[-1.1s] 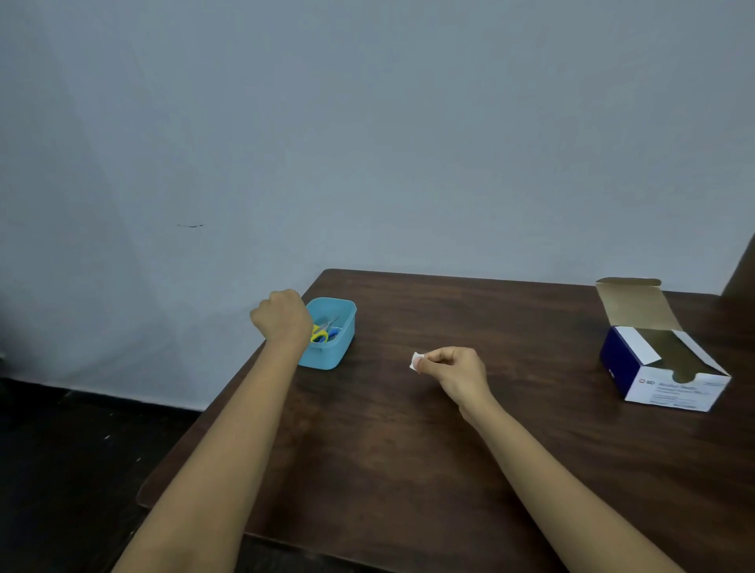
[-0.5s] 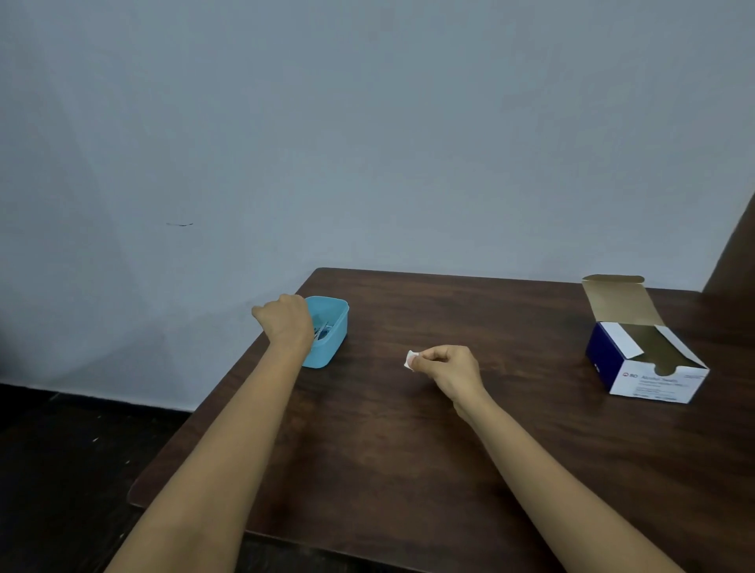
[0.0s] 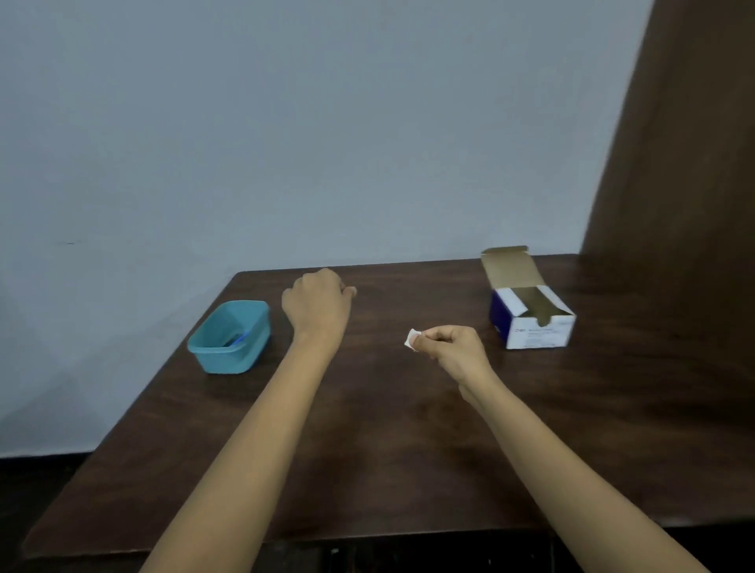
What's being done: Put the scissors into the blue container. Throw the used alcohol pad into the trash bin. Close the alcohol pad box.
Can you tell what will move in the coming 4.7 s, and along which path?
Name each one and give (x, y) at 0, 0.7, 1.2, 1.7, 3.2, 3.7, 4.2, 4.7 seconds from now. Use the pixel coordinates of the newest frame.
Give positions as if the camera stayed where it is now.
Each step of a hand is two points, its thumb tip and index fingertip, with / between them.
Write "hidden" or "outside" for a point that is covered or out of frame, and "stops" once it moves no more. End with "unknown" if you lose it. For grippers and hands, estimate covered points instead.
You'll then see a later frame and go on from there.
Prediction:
small white alcohol pad: (413, 339) outside outside hidden hidden hidden hidden hidden
purple and white alcohol pad box: (532, 317) (532, 317) (532, 317) (532, 317) (519, 319) (493, 321) stops
left hand: (351, 285)/(337, 295) outside outside outside (521, 329)/(493, 292) (490, 335)/(475, 302) (495, 328)/(477, 302) (481, 306)/(464, 294)
right hand: (408, 336)/(415, 347) outside outside outside (546, 296)/(542, 296) (507, 284)/(507, 278) (510, 283)/(499, 281) (498, 316)/(491, 301)

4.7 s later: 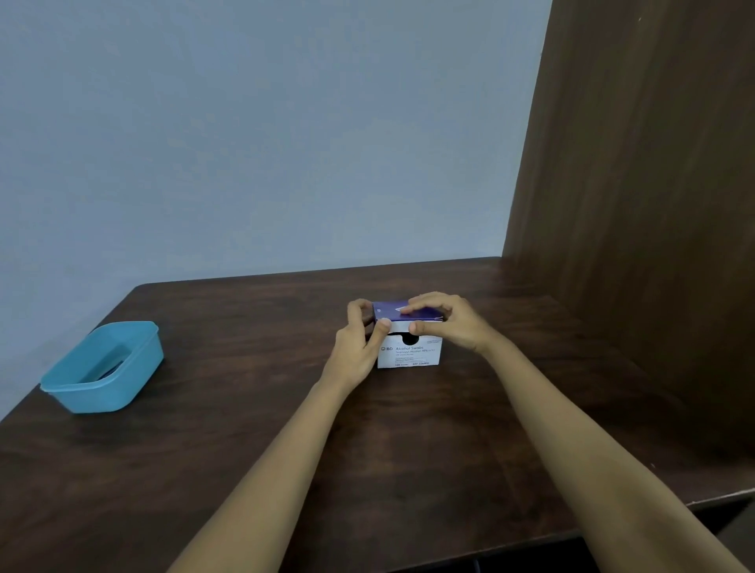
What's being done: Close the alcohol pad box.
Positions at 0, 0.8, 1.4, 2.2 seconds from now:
left hand: (389, 318)/(375, 305) (392, 334)/(391, 308) (388, 338)/(389, 310) (365, 346)/(356, 316)
right hand: (408, 327)/(402, 311) (414, 347)/(403, 314) (409, 347)/(401, 313) (404, 355)/(402, 312)

